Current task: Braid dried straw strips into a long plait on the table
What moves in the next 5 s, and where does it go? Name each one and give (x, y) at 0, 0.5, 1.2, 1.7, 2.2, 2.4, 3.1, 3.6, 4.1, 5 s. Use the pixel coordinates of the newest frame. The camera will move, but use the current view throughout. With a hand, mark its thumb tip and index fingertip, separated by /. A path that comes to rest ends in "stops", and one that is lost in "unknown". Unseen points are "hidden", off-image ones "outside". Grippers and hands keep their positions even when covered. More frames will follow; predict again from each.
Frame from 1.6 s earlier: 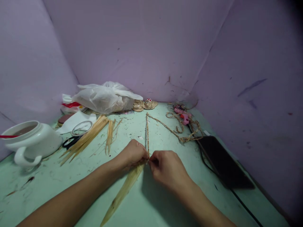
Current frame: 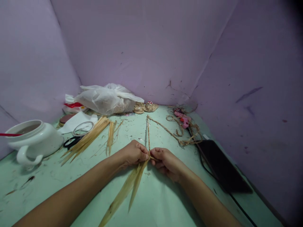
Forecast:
long dried straw strip: (122, 195) (123, 194) (118, 172) (125, 179) (127, 185) (127, 190) (158, 193) (171, 193) (170, 177) (172, 179)
left hand: (148, 159)/(149, 162) (139, 155)/(141, 157) (136, 158)/(135, 161) (148, 159)/(141, 163) (151, 161)/(149, 164) (149, 161)/(149, 162) (151, 159)/(147, 160) (152, 161)/(151, 161) (150, 160)/(152, 162) (151, 158)/(149, 158)
right hand: (150, 152)/(154, 157) (149, 157)/(152, 160) (154, 158)/(155, 160) stops

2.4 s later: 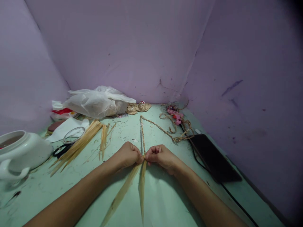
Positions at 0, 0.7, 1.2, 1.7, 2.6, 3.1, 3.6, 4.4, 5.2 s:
long dried straw strip: (121, 194) (152, 192) (165, 191) (163, 175) (165, 177) hidden hidden (165, 179) hidden
left hand: (143, 161)/(142, 162) (144, 159)/(141, 160) (145, 161)/(144, 161) (143, 160)/(145, 162) (144, 158)/(142, 159) (146, 159)/(140, 163) (142, 162)/(142, 164) (143, 161)/(141, 163) (138, 161)/(137, 166)
right hand: (146, 158)/(146, 160) (145, 159)/(146, 160) (146, 161)/(146, 160) (144, 159)/(147, 161) (146, 159)/(147, 161) (146, 159)/(146, 161) (149, 161)/(148, 166) (146, 155)/(146, 159) (143, 159)/(145, 161)

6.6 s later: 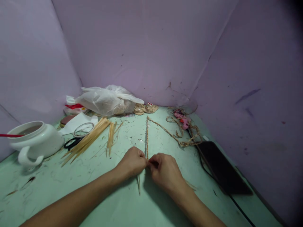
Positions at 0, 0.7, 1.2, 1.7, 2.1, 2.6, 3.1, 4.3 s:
left hand: (143, 164)/(142, 166) (147, 165)/(144, 165) (147, 165)/(146, 167) (149, 165)/(148, 168) (149, 166)/(149, 168) (149, 166)/(148, 167) (150, 165)/(148, 166) (147, 167)/(148, 169)
right hand: (152, 165)/(149, 167) (151, 176)/(149, 179) (179, 191)/(179, 192) (179, 201)/(180, 209) (180, 204)/(181, 210) (180, 205)/(181, 211) (171, 172)/(166, 169) (152, 185)/(147, 180)

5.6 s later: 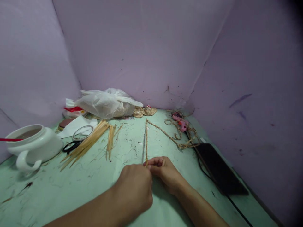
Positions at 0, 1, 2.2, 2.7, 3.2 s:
right hand: (145, 169)/(146, 168) (152, 169)/(150, 171) (145, 168)/(150, 174) (145, 166)/(146, 173) (145, 170)/(146, 170)

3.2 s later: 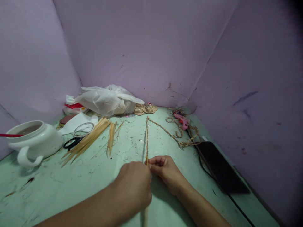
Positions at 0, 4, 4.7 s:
dried straw strip: (111, 137) (126, 95) (163, 198)
right hand: (146, 168)/(146, 167) (116, 79)/(118, 82) (154, 163)/(157, 163)

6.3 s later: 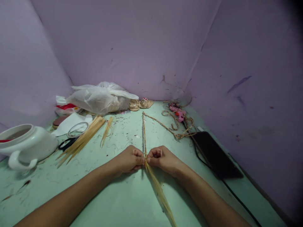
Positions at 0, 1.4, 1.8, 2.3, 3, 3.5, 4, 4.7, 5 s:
dried straw strip: (160, 193) (160, 199) (162, 201) (163, 198) hidden hidden hidden hidden hidden
left hand: (148, 163)/(143, 166) (142, 164)/(140, 167) (143, 165)/(140, 168) (140, 168)/(138, 170) (140, 164)/(136, 168) (137, 161)/(135, 167) (148, 178)/(148, 179) (140, 165)/(139, 169) (140, 167)/(139, 172)
right hand: (148, 163)/(149, 163) (152, 164)/(151, 167) (155, 172)/(154, 177) (154, 174)/(153, 180) (143, 163)/(148, 168) (142, 161)/(142, 165) (141, 160)/(141, 162) (146, 162)/(143, 166) (149, 165)/(146, 168)

